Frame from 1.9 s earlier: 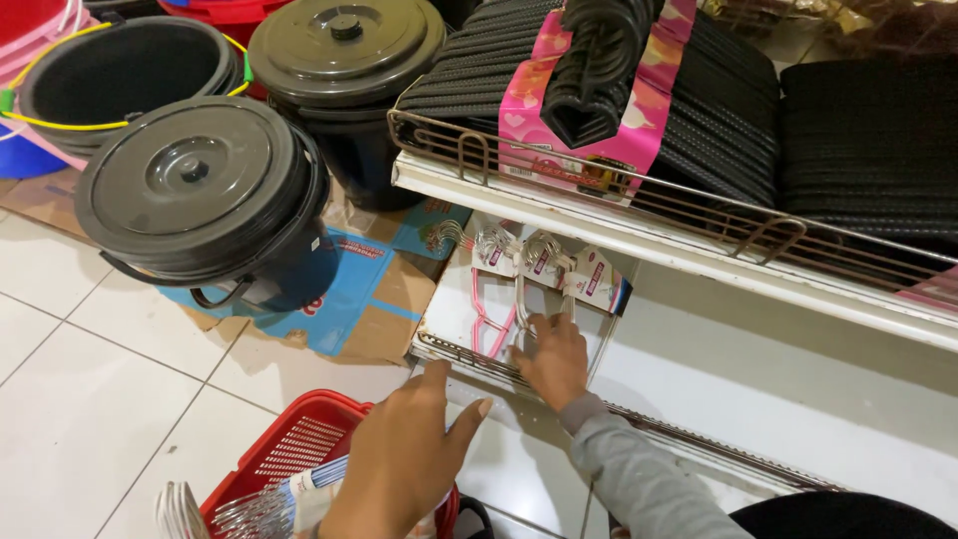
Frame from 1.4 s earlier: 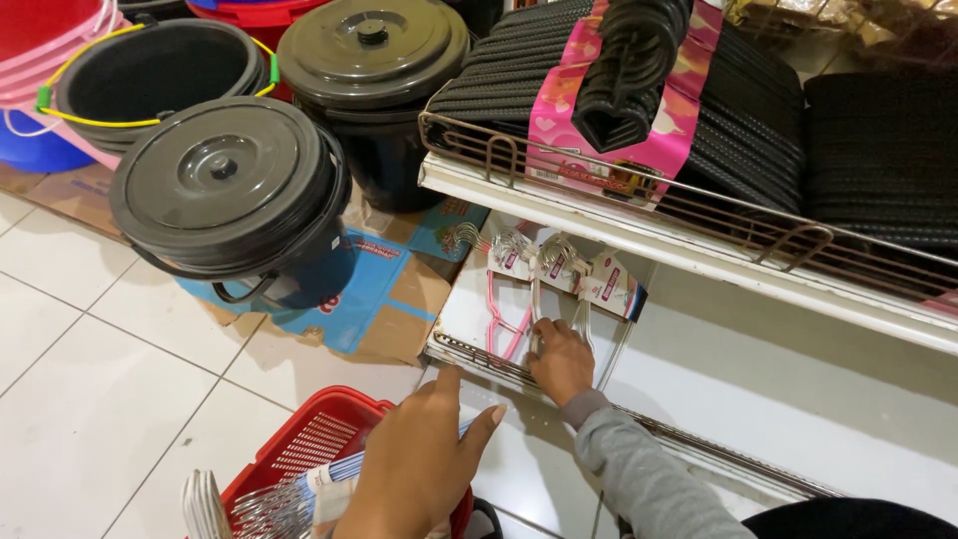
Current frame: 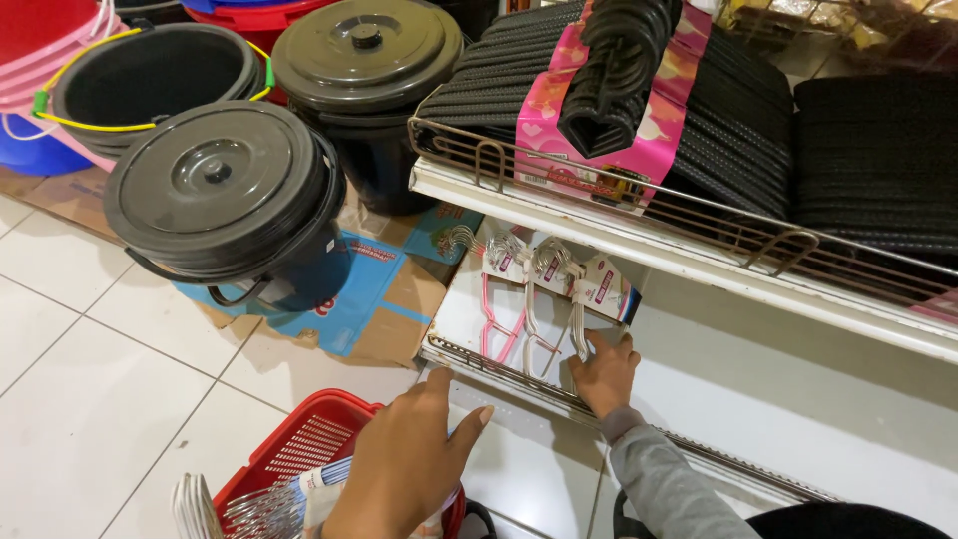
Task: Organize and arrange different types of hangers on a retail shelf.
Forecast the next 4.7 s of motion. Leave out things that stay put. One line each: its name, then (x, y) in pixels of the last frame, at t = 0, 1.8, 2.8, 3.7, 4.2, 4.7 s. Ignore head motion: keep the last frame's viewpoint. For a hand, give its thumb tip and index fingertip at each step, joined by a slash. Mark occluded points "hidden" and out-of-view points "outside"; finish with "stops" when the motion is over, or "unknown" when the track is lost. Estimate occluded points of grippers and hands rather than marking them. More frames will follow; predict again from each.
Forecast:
white hanger pack: (195, 511) outside (610, 505) (687, 500) (705, 450) (693, 449)
left hand: (485, 413)/(446, 390) outside outside/(516, 486) (679, 501)/(627, 488) (664, 530)/(657, 496) (646, 499)/(623, 494)

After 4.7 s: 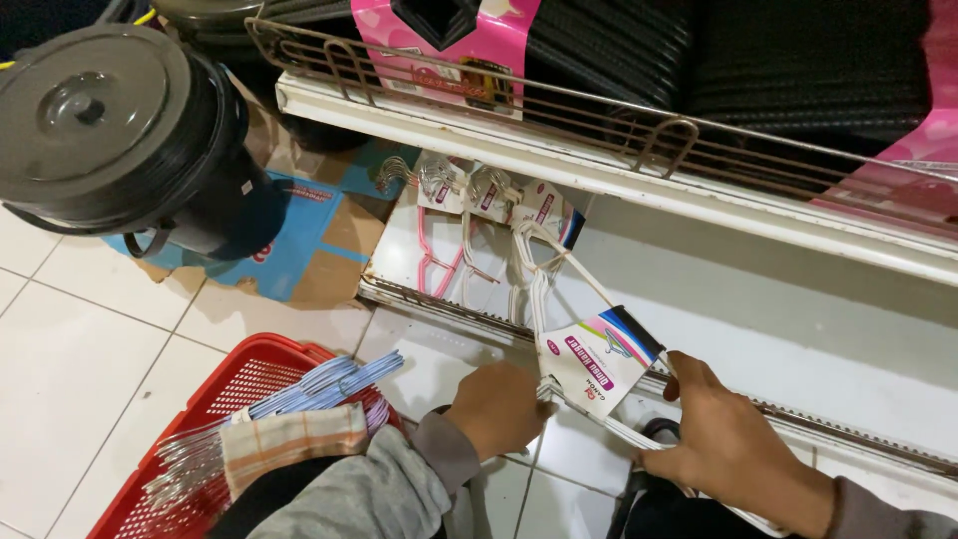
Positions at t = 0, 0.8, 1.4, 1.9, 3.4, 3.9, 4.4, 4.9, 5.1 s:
white hanger pack: (594, 359) (643, 290) (611, 250) (585, 247) (572, 237) stops
blue hanger pack: (322, 389) (322, 389) (322, 389) (322, 389) (322, 389) (322, 389) (322, 389) (267, 375) (257, 373)
left hand: (545, 411)/(526, 408) (538, 282)/(494, 274) (508, 278)/(468, 263) (509, 282)/(469, 268) (572, 451)/(515, 392) outside (197, 503)/(150, 495) (243, 527)/(169, 508) (231, 524)/(159, 504)
right hand: (641, 457)/(672, 355) (625, 348)/(680, 314) (582, 253)/(628, 261) (567, 264)/(622, 260) (615, 295)/(596, 287) (633, 306)/(630, 265) (242, 407)/(240, 368) (259, 389)/(276, 364) (250, 388)/(269, 365)

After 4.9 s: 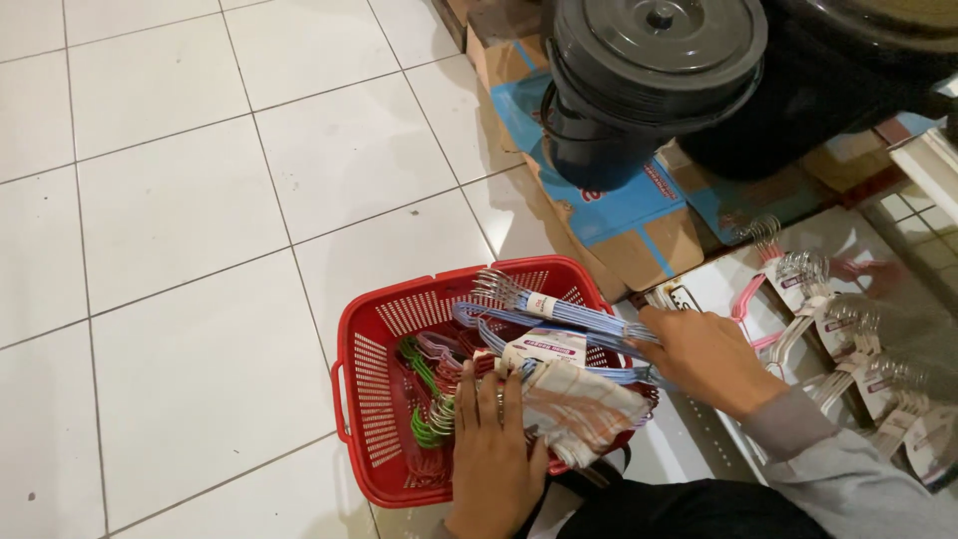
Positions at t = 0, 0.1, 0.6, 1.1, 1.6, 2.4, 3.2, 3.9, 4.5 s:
blue hanger pack: (576, 314) (587, 312) (637, 315) (869, 438) outside outside outside outside outside
left hand: (544, 440)/(510, 372) (545, 432)/(511, 364) (638, 328)/(585, 271) (798, 452)/(748, 301) outside outside outside outside outside
right hand: (632, 344)/(656, 336) (654, 347)/(679, 342) (818, 442)/(856, 425) outside outside outside outside outside (916, 506)/outside

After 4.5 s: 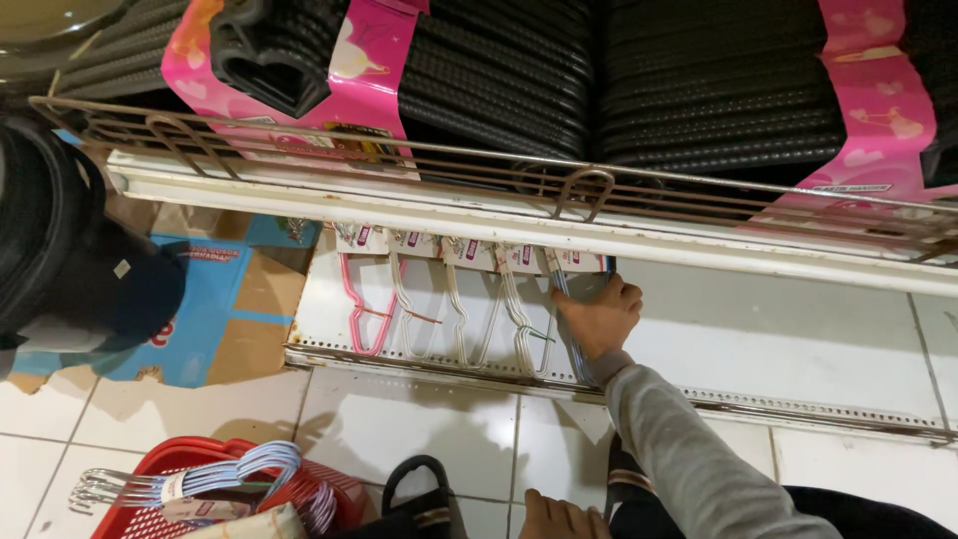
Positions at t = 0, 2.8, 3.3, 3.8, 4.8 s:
blue hanger pack: (572, 292) (570, 261) stops
blue hanger pack: (207, 482) (206, 464) (210, 474) (62, 522) (495, 450)
left hand: (585, 523)/(578, 513) (103, 496)/(75, 470) (84, 497)/(85, 480) outside (410, 419)/(407, 395)

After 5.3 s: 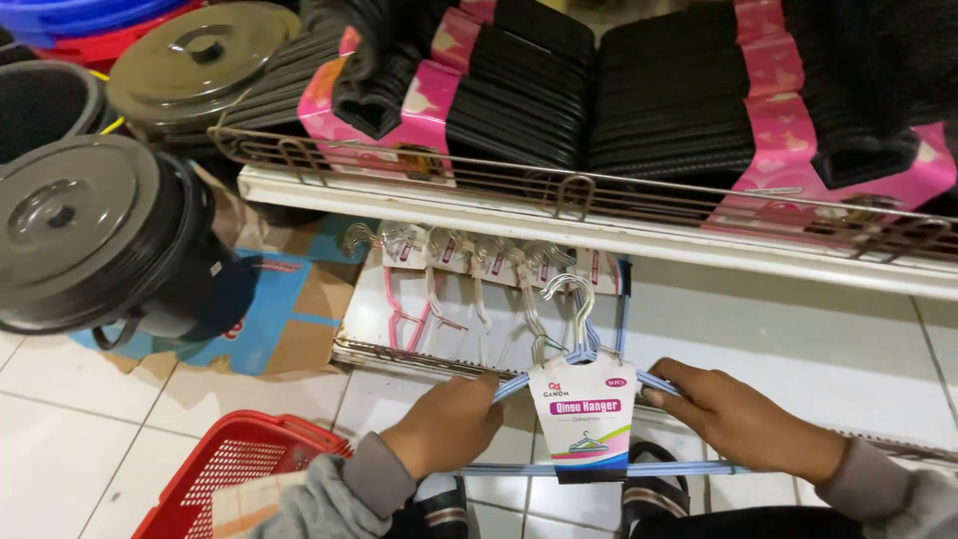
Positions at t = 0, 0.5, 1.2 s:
blue hanger pack: (584, 416) (583, 417) (579, 335)
left hand: (503, 427)/(488, 404) (506, 413)/(500, 405) (544, 363)/(543, 389)
right hand: (650, 396)/(644, 387) (669, 412)/(647, 375) (605, 415)/(638, 391)

